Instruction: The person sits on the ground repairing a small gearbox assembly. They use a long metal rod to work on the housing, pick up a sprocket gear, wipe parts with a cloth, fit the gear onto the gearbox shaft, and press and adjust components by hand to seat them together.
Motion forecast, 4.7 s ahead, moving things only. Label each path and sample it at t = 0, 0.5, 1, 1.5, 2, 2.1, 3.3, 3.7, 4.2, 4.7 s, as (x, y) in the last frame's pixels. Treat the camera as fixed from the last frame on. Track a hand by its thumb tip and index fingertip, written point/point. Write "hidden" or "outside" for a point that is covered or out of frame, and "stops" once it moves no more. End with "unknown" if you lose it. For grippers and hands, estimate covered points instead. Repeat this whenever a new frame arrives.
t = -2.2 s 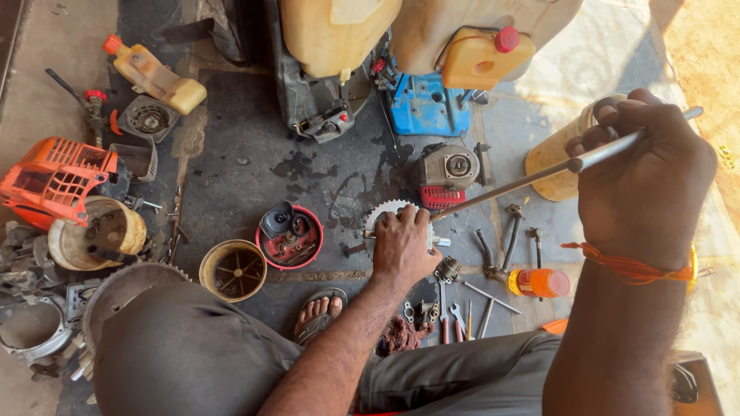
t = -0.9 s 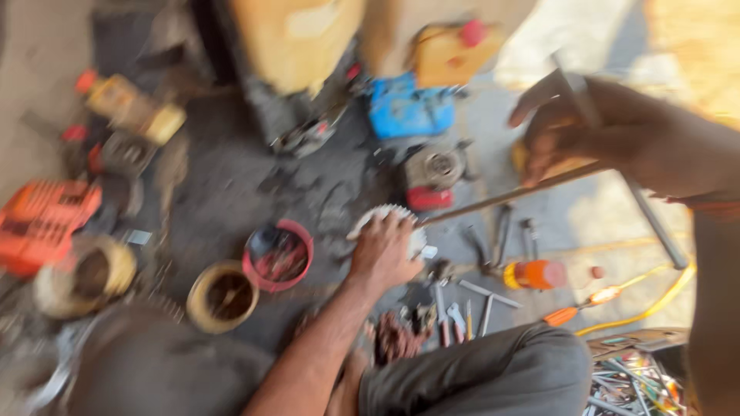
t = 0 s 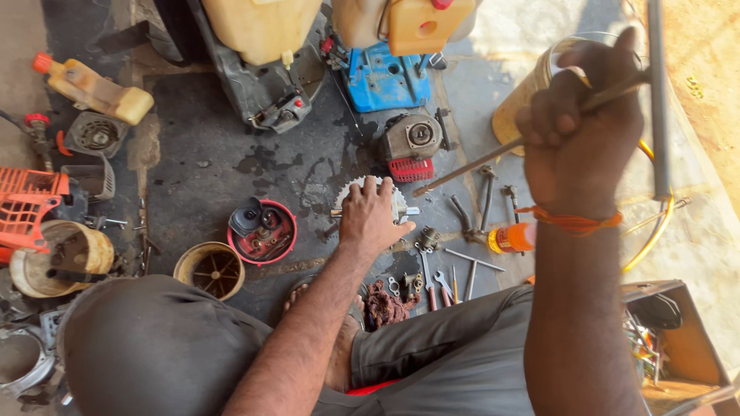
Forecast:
long metal T-handle socket wrench: (543, 132) (468, 241) (454, 271) (444, 282) stops
metal gearbox housing with toothed gear and orange seal: (372, 208) (374, 210) (375, 211) (378, 209) (385, 210) stops
left hand: (409, 230)/(383, 180) (401, 229)/(386, 173) (398, 234)/(379, 175) (409, 227)/(373, 181) (387, 191)/(388, 179) (388, 193)/(388, 182) stops
right hand: (626, 57)/(559, 86) (469, 213)/(448, 237) (447, 252)/(442, 264) (420, 206)/(425, 199) (411, 202)/(418, 201) (414, 204)/(420, 200) (415, 206)/(420, 199) (416, 206)/(420, 199) (419, 207)/(425, 198) (416, 207)/(425, 203)

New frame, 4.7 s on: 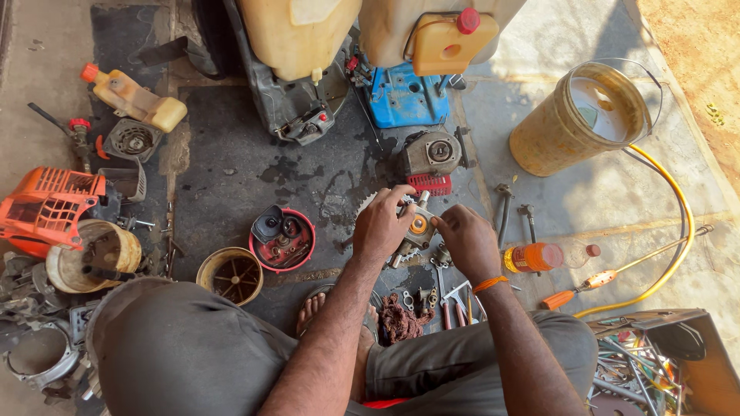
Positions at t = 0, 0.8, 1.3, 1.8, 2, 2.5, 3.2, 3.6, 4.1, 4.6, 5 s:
right hand: (435, 221)/(443, 218) (432, 224)/(443, 215) (433, 221)/(442, 219) (432, 221)/(435, 216) (429, 222)/(436, 216) (430, 222)/(438, 210) (449, 225)/(445, 224) (417, 250)/(426, 244) stops

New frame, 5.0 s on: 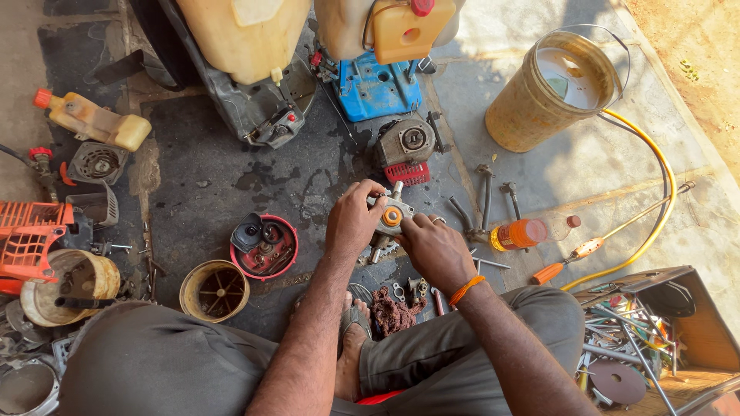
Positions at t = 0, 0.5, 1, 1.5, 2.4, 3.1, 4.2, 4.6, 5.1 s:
left hand: (382, 200)/(378, 193) (385, 200)/(382, 191) (379, 174)/(376, 181) (369, 222)/(354, 212) (382, 223)/(361, 218) (373, 224)/(355, 226) (384, 227)/(361, 217) stops

